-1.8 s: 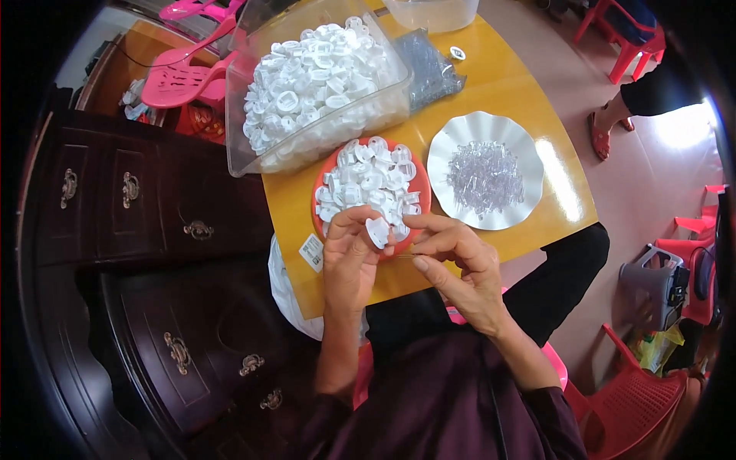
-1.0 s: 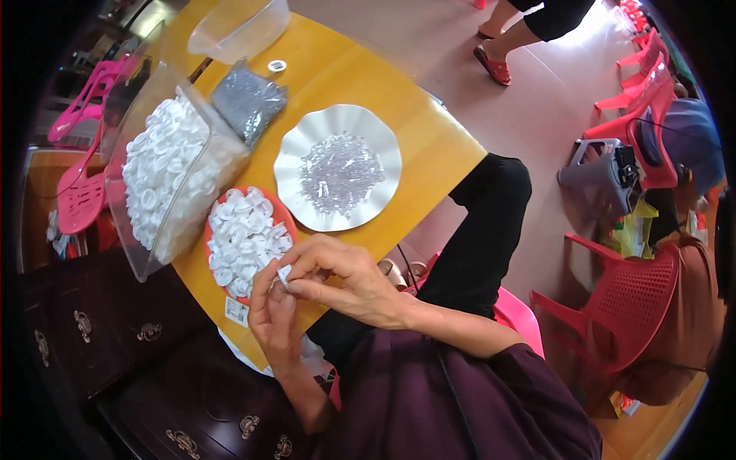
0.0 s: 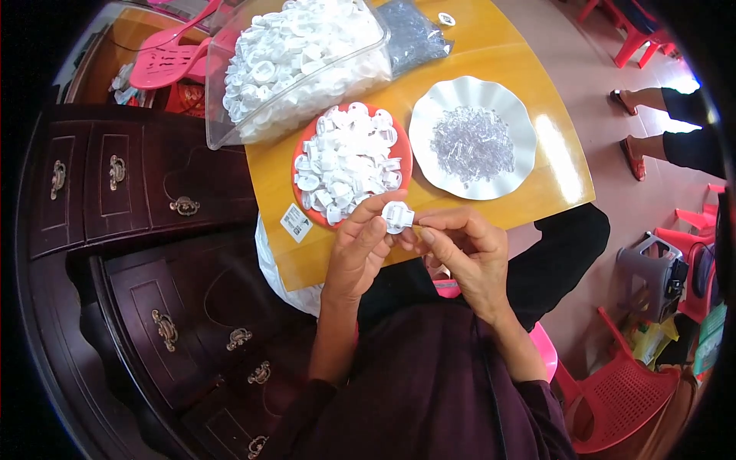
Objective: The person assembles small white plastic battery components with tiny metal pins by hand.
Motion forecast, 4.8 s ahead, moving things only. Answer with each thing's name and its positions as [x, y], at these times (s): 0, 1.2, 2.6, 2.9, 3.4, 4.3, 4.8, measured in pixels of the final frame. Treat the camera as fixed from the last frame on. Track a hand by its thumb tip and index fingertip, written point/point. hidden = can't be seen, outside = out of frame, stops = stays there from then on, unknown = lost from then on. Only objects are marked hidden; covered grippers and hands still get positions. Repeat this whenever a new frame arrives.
small round white plastic component: [397, 216] [405, 226] [418, 234] [424, 235] [424, 235] [432, 232] [437, 235]
tiny metal pin: [416, 224] [422, 231] [434, 236] [438, 233] [437, 232] [445, 235] [449, 237]
left hand: [375, 219]/[397, 189] [383, 218]/[412, 204] [404, 216]/[426, 223] [413, 221]/[429, 223] [417, 222]/[431, 223] [425, 228]/[433, 209] [434, 251]/[434, 210]
right hand: [426, 234]/[422, 222] [430, 241]/[432, 227] [445, 241]/[441, 233] [449, 239]/[445, 230] [447, 241]/[445, 231] [452, 238]/[446, 229] [457, 241]/[458, 236]

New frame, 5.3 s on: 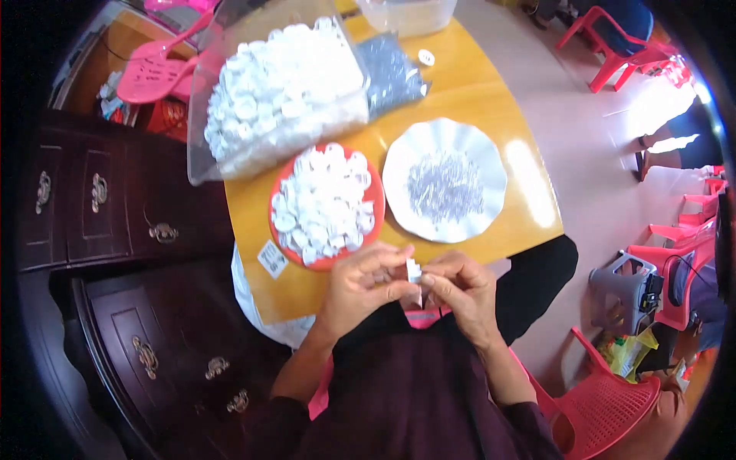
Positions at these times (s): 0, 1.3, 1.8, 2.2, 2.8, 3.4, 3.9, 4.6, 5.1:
left hand: [412, 289]/[414, 252] [276, 84]/[270, 61] [284, 86]/[277, 65] [285, 83]/[278, 65] [256, 79]/[256, 62] [372, 270]/[379, 258] [400, 280]/[408, 273] stops
right hand: [427, 278]/[425, 273] [449, 199]/[458, 183] [446, 200]/[451, 189] [445, 195]/[448, 188] [441, 200]/[444, 195] [448, 192]/[455, 188] [447, 195]/[448, 189] [446, 199]/[448, 194] [444, 197]/[450, 178]

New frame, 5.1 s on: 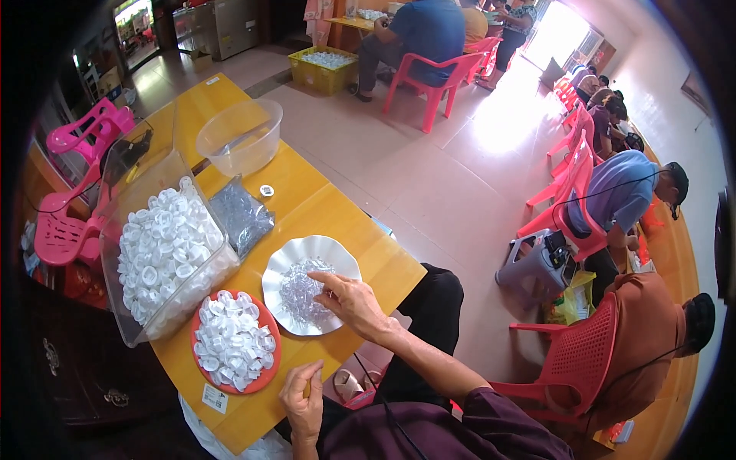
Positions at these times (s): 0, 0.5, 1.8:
right hand: [316, 297]/[314, 281] [318, 290]/[318, 280] [306, 376]/[299, 361]

